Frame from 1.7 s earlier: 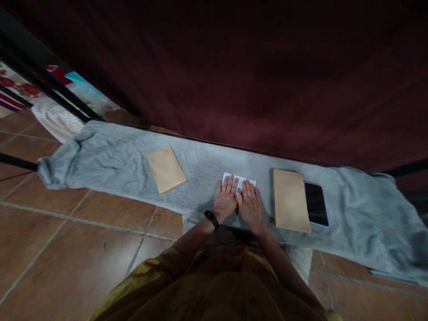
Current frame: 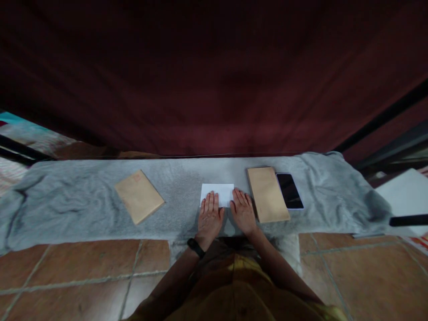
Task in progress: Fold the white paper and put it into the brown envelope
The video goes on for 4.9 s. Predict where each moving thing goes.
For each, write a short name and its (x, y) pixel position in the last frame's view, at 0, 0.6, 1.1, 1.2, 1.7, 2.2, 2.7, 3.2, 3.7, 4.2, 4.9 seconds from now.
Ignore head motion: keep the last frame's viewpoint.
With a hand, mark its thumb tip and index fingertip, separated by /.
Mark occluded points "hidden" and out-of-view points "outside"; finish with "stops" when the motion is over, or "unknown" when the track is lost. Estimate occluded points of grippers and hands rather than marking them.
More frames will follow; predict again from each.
left hand: (220, 209)/(217, 195) (225, 212)/(225, 197) (227, 220)/(230, 206) (227, 221)/(230, 206) (221, 222)/(222, 207) (215, 215)/(215, 203) (228, 204)/(230, 191) (230, 201)/(233, 190) (230, 198)/(235, 187) (230, 199)/(231, 188) (204, 202)/(201, 192)
right hand: (232, 203)/(233, 191) (232, 203)/(230, 193) (234, 202)/(230, 193) (234, 202)/(230, 193) (234, 203)/(230, 193) (234, 203)/(230, 193) (233, 203)/(230, 193) (234, 205)/(230, 196) (236, 216)/(229, 205) stops

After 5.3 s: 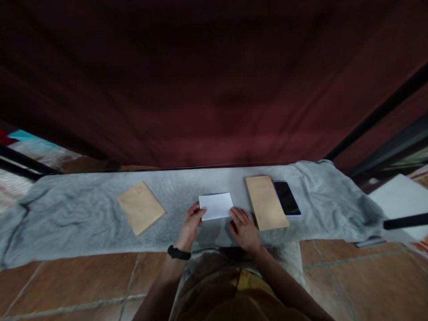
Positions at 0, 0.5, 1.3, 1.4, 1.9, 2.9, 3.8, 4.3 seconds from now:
folded white paper: (217, 206) (224, 196) (220, 205) stops
left hand: (206, 209)/(204, 208) (213, 207)/(208, 199) (218, 214)/(219, 202) (226, 221)/(225, 207) (221, 228)/(216, 210) (216, 209)/(212, 196) (211, 214)/(210, 200) (206, 210)/(208, 200)
right hand: (231, 224)/(228, 211) (228, 207)/(224, 210) (227, 223)/(226, 209) (228, 223)/(226, 210) (229, 224)/(230, 210) (221, 213)/(220, 200) (231, 213)/(231, 199) (234, 213)/(233, 200)

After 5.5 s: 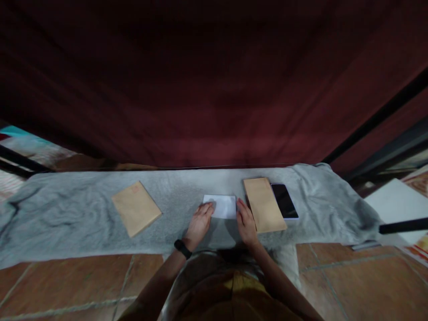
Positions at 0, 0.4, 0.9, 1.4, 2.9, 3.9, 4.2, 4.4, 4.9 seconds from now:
left hand: (208, 215)/(216, 212) (219, 214)/(219, 204) (222, 213)/(220, 200) (215, 212)/(213, 199) (207, 226)/(206, 211) (214, 220)/(217, 206) (214, 220)/(217, 206) (214, 219)/(216, 206) (209, 204)/(212, 196)
right hand: (239, 214)/(237, 201) (225, 215)/(224, 203) (223, 212)/(222, 202) (222, 213)/(226, 199) (225, 214)/(231, 200) (223, 219)/(225, 204) (222, 216)/(227, 202) (225, 213)/(230, 201) (225, 214)/(230, 201)

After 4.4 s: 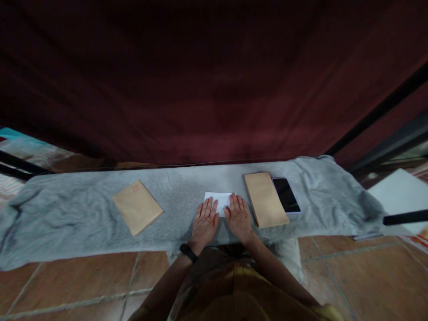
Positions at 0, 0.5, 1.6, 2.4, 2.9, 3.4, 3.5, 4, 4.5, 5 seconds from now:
left hand: (215, 216)/(217, 202) (210, 201)/(212, 192) (209, 222)/(212, 224) (217, 217)/(216, 201) (217, 222)/(216, 207) (222, 240)/(224, 221) (222, 239)/(223, 222) (217, 244)/(217, 220) (224, 242)/(224, 221) (215, 241)/(214, 222)
right hand: (226, 209)/(231, 197) (226, 210)/(231, 197) (237, 221)/(229, 216) (224, 216)/(226, 201) (227, 216)/(230, 200) (227, 217)/(229, 202) (224, 222)/(224, 207) (226, 233)/(226, 216) (229, 235)/(227, 218) (229, 235)/(226, 219)

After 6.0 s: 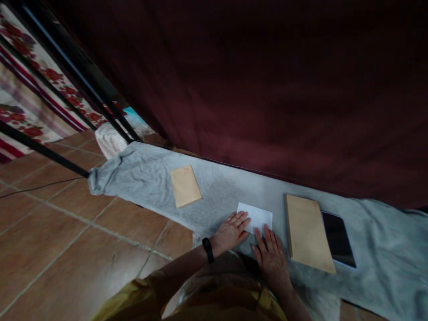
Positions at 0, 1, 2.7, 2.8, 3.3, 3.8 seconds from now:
folded white paper: (254, 221) (253, 223) (266, 228) stops
brown envelope: (186, 185) (186, 185) (222, 205) (223, 207) (231, 212) (236, 217)
left hand: (247, 234)/(251, 221) (242, 205)/(243, 200) (237, 227)/(242, 225) (240, 229)/(245, 229) (238, 239)/(248, 207) (244, 236)/(254, 208)
right hand: (254, 247)/(256, 230) (275, 225)/(271, 227) unknown

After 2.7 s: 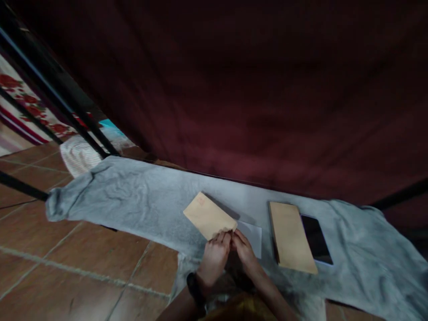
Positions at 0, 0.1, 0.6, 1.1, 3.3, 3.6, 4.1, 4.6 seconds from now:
brown envelope: (210, 218) (211, 220) (220, 225) (225, 230) (222, 231) (196, 219) (195, 226) (195, 226)
left hand: (225, 241)/(231, 237) (229, 242)/(234, 242) (227, 253)/(236, 218) (234, 249)/(242, 219) (224, 244)/(234, 218) (201, 230)/(205, 204) (194, 241)/(203, 211) (195, 244)/(203, 211)

